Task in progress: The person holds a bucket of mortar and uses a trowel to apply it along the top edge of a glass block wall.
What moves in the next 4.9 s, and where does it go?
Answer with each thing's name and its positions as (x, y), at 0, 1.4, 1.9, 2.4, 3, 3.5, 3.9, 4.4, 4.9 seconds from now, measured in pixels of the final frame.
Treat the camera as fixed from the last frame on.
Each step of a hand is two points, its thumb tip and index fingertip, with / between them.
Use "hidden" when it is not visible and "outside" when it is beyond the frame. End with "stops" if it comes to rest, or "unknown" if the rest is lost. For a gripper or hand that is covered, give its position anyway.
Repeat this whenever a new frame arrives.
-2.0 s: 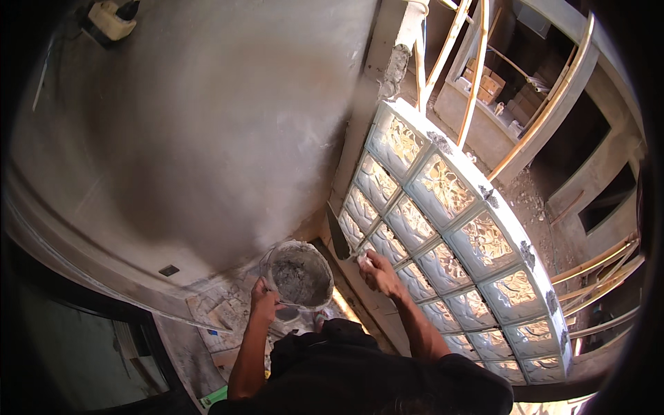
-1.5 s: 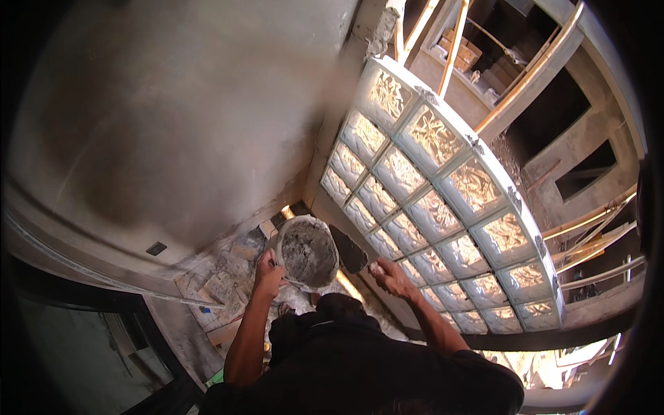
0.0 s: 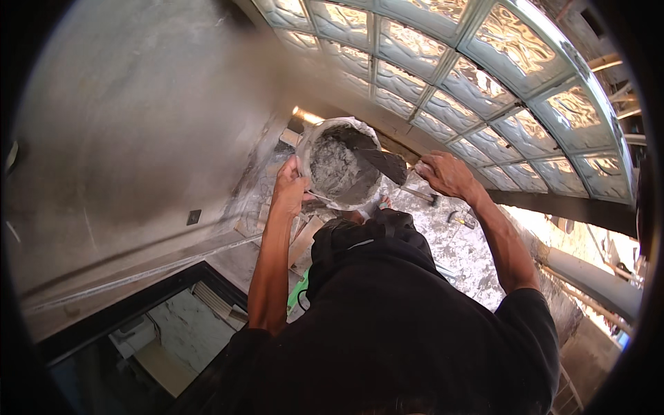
mortar bucket: (340, 163) (293, 134) (267, 144) (257, 167) (256, 159) (268, 150) (256, 146) (249, 152) (249, 146)
pointed masonry trowel: (392, 167) (311, 140) outside outside outside outside (277, 82) (273, 153) (255, 149)
left hand: (307, 181)/(307, 161) (268, 171)/(258, 155) (251, 172)/(242, 165) (245, 195)/(238, 183) (245, 187)/(239, 175) (251, 176)/(246, 164) (241, 174)/(237, 159) (232, 178)/(228, 171) (238, 183)/(228, 171)
right hand: (418, 172)/(423, 162) (344, 141)/(339, 170) (260, 1)/(255, 6) outside (245, 2)/outside (244, 17)/outside (293, 105)/(304, 101) (294, 161)/(302, 158) (282, 139)/(288, 158)

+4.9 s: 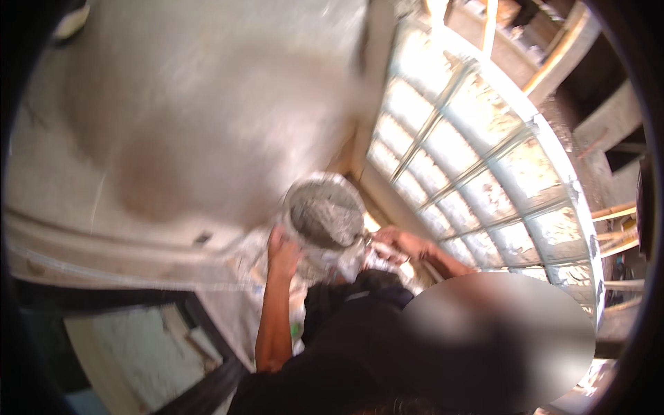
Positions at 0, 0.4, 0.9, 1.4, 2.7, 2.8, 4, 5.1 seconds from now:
mortar bucket: (324, 213) (330, 212) (319, 232) (320, 226) (327, 226) (327, 226) (341, 218) (311, 233)
pointed masonry trowel: (342, 226) (457, 69) (445, 41) (443, 46) (365, 222) (363, 221) (461, 111) (464, 69)
left hand: (296, 242)/(290, 225) (302, 234)/(298, 219) (295, 253)/(291, 237) (296, 247)/(293, 234) (298, 244)/(301, 228) (299, 243)/(302, 227) (311, 239)/(306, 227) (285, 246)/(282, 235)
right hand: (375, 233)/(371, 250) (441, 118)/(440, 104) (425, 88)/(452, 64) (424, 90)/(452, 69) (382, 242)/(391, 234) (379, 242)/(388, 235) (450, 163)/(440, 154) (439, 120)/(471, 94)

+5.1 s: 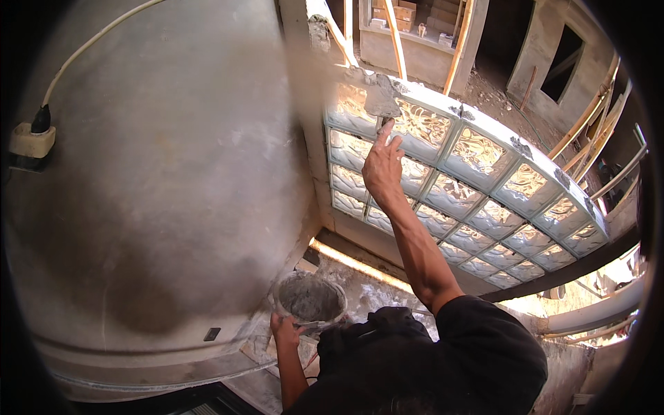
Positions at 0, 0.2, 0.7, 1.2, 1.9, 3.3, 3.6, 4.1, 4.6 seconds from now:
mortar bucket: (310, 299) (313, 295) (328, 281) (338, 281) (343, 254) (323, 275) (328, 272) (332, 272) (346, 274)
pointed masonry trowel: (382, 104) (384, 142) (355, 264) (353, 301) (365, 257) (411, 106) (419, 114) (406, 211) (362, 281)
left hand: (293, 319)/(286, 311) (296, 313)/(289, 303) (303, 304)/(300, 290) (311, 305)/(306, 295) (320, 278)/(311, 264) (305, 297)/(300, 287) (309, 293)/(305, 282) (312, 291)/(307, 283) (320, 292)/(319, 282)
right hand: (378, 157)/(396, 123) (386, 189)/(394, 168) (377, 281)/(381, 278) (370, 301)/(383, 309) (392, 260)/(403, 277) (415, 156)/(423, 127) (429, 166)/(436, 134) (418, 249)/(418, 239) (377, 291)/(383, 291)

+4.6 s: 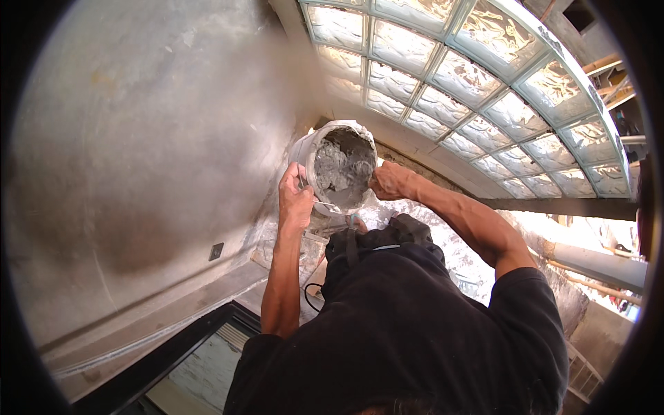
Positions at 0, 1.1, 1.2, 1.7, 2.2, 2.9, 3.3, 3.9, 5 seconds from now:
mortar bucket: (339, 166) (363, 151) (358, 152) (336, 166) (347, 164) (360, 143) (362, 141) (333, 155) (331, 176)
pointed masonry trowel: (361, 173) outside outside outside (453, 2) (427, 75) (426, 167) (425, 33) outside
left hand: (311, 189)/(308, 177) (335, 179)/(327, 164) (330, 181)/(322, 168) (313, 190)/(307, 174) (323, 187)/(316, 176) (335, 166)/(328, 153) (326, 169)/(318, 155) (308, 185)/(298, 173) (310, 206)/(300, 197)
right hand: (379, 186)/(386, 185) (471, 44)/(467, 26) (465, 28)/(472, 6) (451, 44)/(459, 5) (464, 71)/(475, 38) (455, 127)/(444, 112) (453, 163)/(458, 178) (456, 54)/(448, 76) (527, 23)/(504, 25)

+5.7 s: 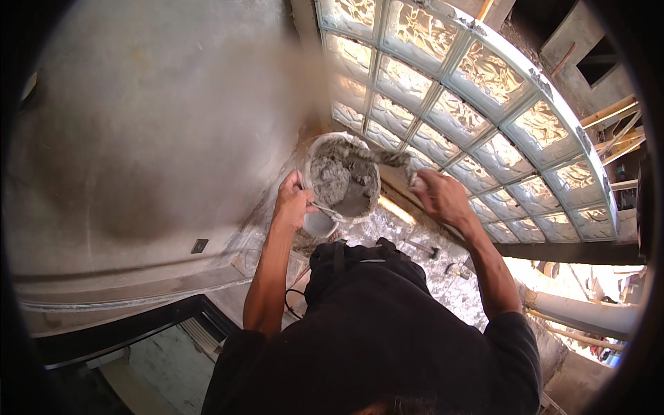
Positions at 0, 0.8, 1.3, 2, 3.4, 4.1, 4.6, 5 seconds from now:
mortar bucket: (341, 176) (351, 173) (355, 153) (340, 171) (344, 169) (339, 173) (344, 154) (349, 153)
pointed masonry trowel: (392, 160) (364, 204) (374, 171) (493, 32) (404, 149) (356, 205) (378, 191) (387, 168)
left hand: (312, 193)/(309, 180) (318, 187)/(318, 175) (321, 175)/(316, 162) (312, 188)/(308, 177) (316, 181)/(315, 168) (305, 187)/(304, 174) (311, 175)/(305, 161) (318, 173)/(310, 159)
right hand: (418, 186)/(423, 174) (385, 211)/(399, 222) (405, 185)/(416, 204) (476, 76)/(495, 60) (413, 186)/(418, 176) (380, 211)/(391, 224) (404, 201)/(416, 224) (418, 181)/(423, 203)

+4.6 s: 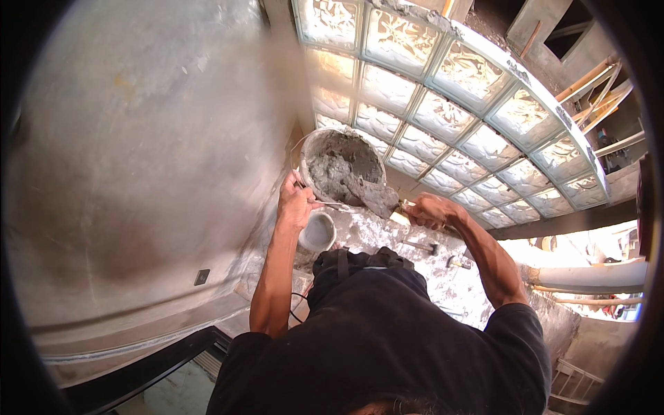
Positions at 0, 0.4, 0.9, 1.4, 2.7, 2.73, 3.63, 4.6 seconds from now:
mortar bucket: (341, 168) (346, 167) (339, 182) (322, 191) (365, 195) (367, 198) (386, 189) (340, 207)
pointed masonry trowel: (379, 200) (385, 176) (450, 27) (426, 30) (377, 200) (376, 208) (426, 166) (466, 49)
left hand: (312, 193)/(304, 180) (318, 190)/(308, 178) (312, 204)/(306, 195) (300, 212)/(296, 197) (332, 212)/(335, 200) (334, 214)/(338, 201) (353, 215)/(346, 202) (317, 224)/(315, 211)
right hand: (405, 206)/(419, 226) (416, 185)/(423, 205) (445, 78)/(458, 56) (420, 87)/(436, 57) (391, 218)/(399, 218) (391, 222)/(399, 222) (461, 195)/(449, 203) (459, 106)/(472, 73)

